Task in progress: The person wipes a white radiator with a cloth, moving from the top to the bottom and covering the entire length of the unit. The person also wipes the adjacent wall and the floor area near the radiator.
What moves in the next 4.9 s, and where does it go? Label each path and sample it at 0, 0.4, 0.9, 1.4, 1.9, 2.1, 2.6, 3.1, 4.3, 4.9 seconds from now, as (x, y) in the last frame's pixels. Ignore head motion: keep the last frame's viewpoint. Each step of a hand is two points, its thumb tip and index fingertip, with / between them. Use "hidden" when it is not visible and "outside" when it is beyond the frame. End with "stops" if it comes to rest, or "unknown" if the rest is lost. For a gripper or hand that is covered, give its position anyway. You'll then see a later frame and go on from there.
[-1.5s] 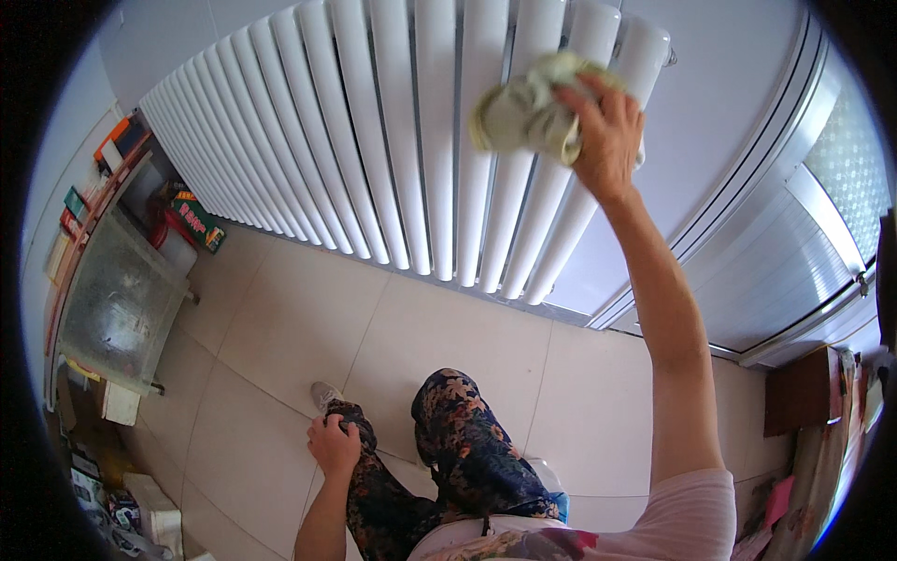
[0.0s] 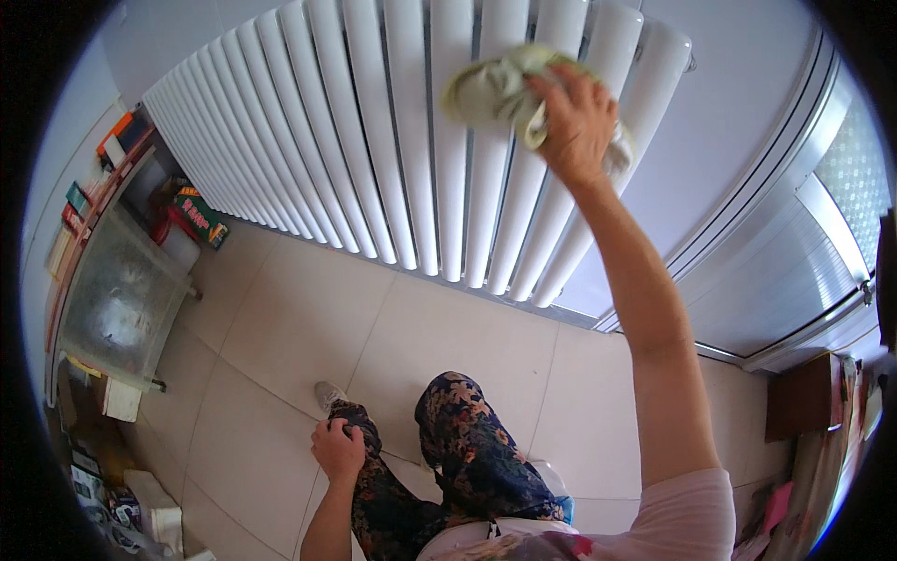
pale yellow-green cloth: (527, 98) (539, 153) (563, 227) (480, 127) (431, 95) (450, 153) (558, 139) (460, 321) (607, 47) (602, 46)
left hand: (355, 430)/(343, 425) (353, 427)/(342, 422) (357, 427)/(345, 420) (353, 434)/(343, 428) (348, 434)/(340, 430) (350, 431)/(341, 427) (347, 428)/(337, 422) (380, 414)/(366, 396) (613, 63)/outside (613, 58)/(605, 1)
right hand: (531, 114)/(530, 88) (546, 164)/(542, 140) (557, 226)/(551, 215) (482, 131)/(467, 117) (443, 116)/(428, 92) (452, 162)/(436, 151) (564, 162)/(569, 133) (474, 321)/(477, 296) (601, 376)/(607, 370) (577, 377)/(581, 366)

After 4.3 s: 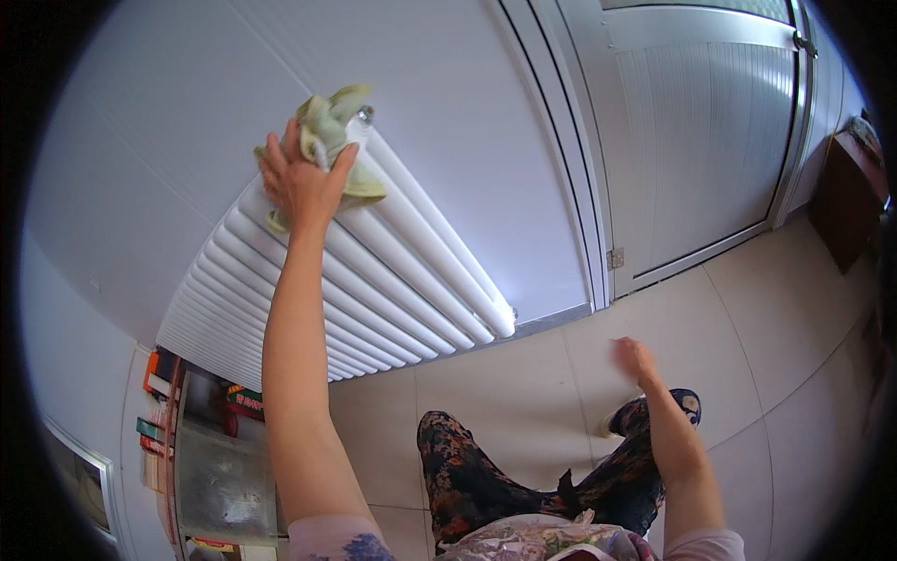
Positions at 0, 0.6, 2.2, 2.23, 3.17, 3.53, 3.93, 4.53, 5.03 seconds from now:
pale yellow-green cloth: (329, 147) (322, 153) (443, 180) (444, 185) (547, 308) (583, 281) (597, 195) outside outside
left hand: (344, 152)/(291, 124) (341, 148)/(292, 127) (451, 197)/(419, 174) (450, 202)/(417, 178) (544, 303)/(543, 306) (588, 289)/(599, 278) (553, 270)/(581, 255) (625, 325)/(607, 312) (622, 326)/(605, 315)
right hand: (606, 359)/(613, 347) (585, 372)/(588, 358) (663, 400)/(657, 408) (665, 399)/(659, 407) (674, 356)/(667, 349) (612, 329)/(587, 275) (621, 209)/(581, 163) (532, 27)/(491, 9) outside

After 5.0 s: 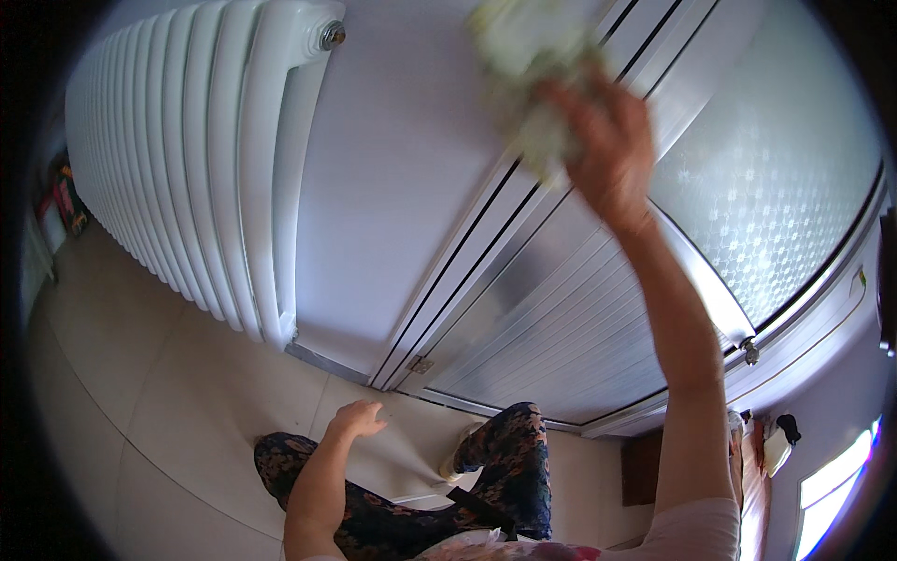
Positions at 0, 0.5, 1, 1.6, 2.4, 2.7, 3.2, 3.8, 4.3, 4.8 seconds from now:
pale yellow-green cloth: (540, 77) (429, 266) (464, 22) (416, 140) (403, 115) (339, 284) (336, 301) (335, 277) (336, 332) (421, 287)
left hand: (386, 425)/(378, 406) (388, 423)/(379, 406) (391, 422)/(383, 404) (384, 419)/(377, 399) (381, 422)/(373, 404) (375, 365)/(371, 356) (341, 318)/(328, 308) (354, 296)/(328, 282) (342, 322)/(328, 330) (425, 309)/(405, 288)
right hand: (541, 136)/(536, 97) (448, 277)/(416, 271) (466, 72)/(445, 24) (449, 177)/(423, 150) (403, 160)/(383, 126) (363, 308)/(344, 294) (458, 396)/(448, 362) (516, 434)/(516, 420) stops

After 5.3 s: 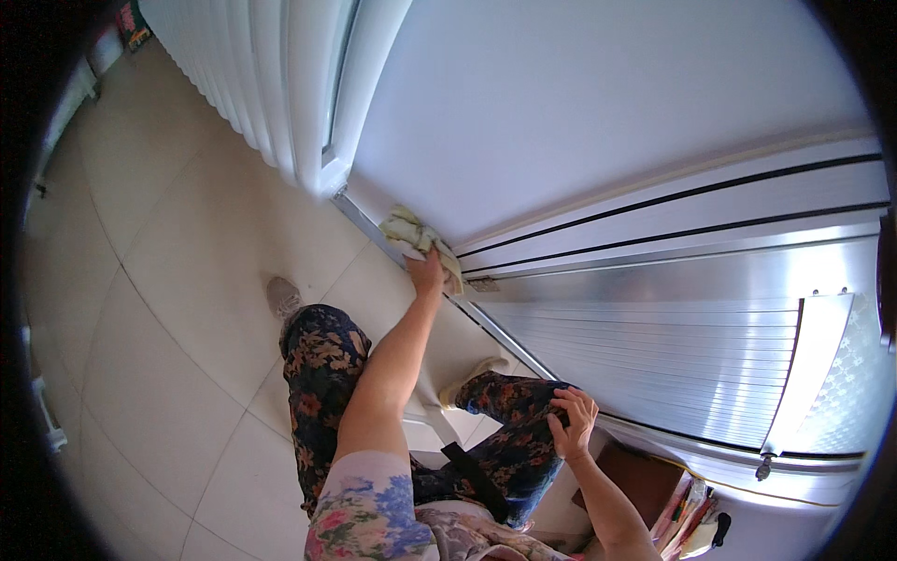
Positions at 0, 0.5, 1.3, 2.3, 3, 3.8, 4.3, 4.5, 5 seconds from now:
pale yellow-green cloth: (422, 245) (478, 205) (411, 181) (401, 133) (436, 234) (580, 196) (659, 172) (492, 235) (464, 284)
left hand: (431, 243)/(411, 239) (511, 227)/(476, 197) (436, 179)/(407, 165) (431, 153)/(384, 135) (449, 224)/(426, 227) (563, 234)/(568, 188) (620, 205)/(658, 174) (489, 257)/(485, 230) (463, 265)/(469, 267)
right hand: (550, 416)/(555, 401) (550, 409)/(555, 395) (550, 410)/(555, 396) (550, 411)/(554, 396) (551, 410)/(555, 396) (549, 413)/(556, 401) (548, 414)/(556, 402) (550, 417)/(557, 404) (552, 432)/(560, 422)

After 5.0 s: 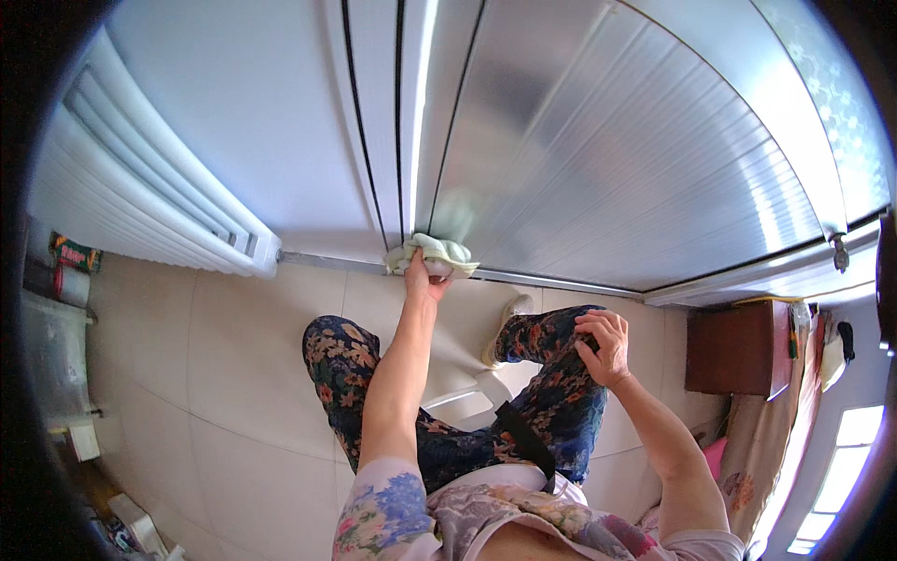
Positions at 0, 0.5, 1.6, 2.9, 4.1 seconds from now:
pale yellow-green cloth: (433, 257) (480, 277) hidden (472, 116) (483, 160)
left hand: (419, 242)/(429, 241) (483, 293)/(477, 275) (366, 313)/(350, 311) (354, 316)/(343, 317) (355, 314)/(344, 315)
right hand: (579, 344)/(580, 330) (559, 333)/(565, 301) unknown

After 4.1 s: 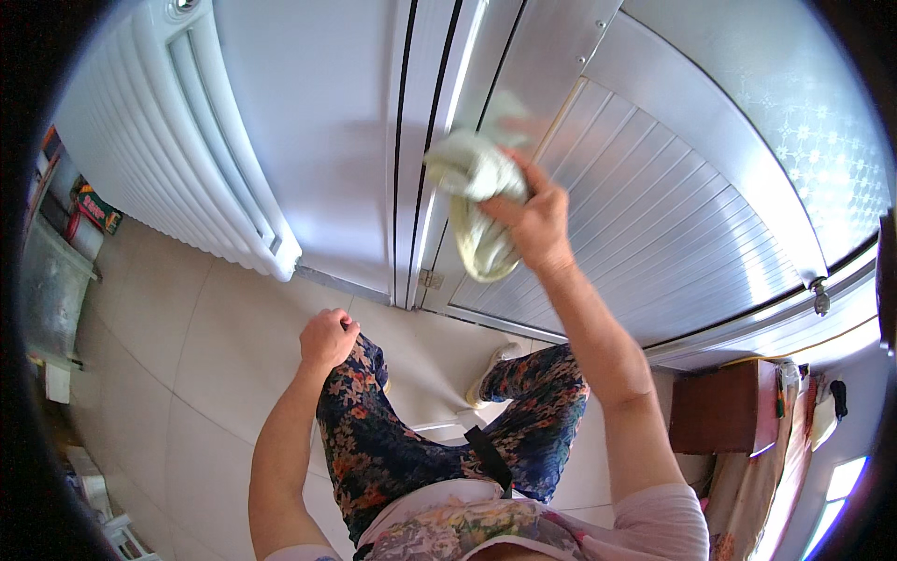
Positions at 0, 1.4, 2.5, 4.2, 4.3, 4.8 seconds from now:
pale yellow-green cloth: (476, 201) (462, 304) (489, 194) (463, 270) (461, 305) (425, 255)
left hand: (354, 325)/(344, 325) (352, 326)/(343, 326) (356, 324)/(348, 323) (355, 324)/(347, 322) (356, 323)/(348, 319) (424, 275)/(403, 248)
right hand: (476, 201)/(491, 154) (472, 306)/(466, 281) (505, 236)/(499, 191) (472, 286)/(461, 257) (459, 316)/(456, 284) (480, 282)/(474, 259)

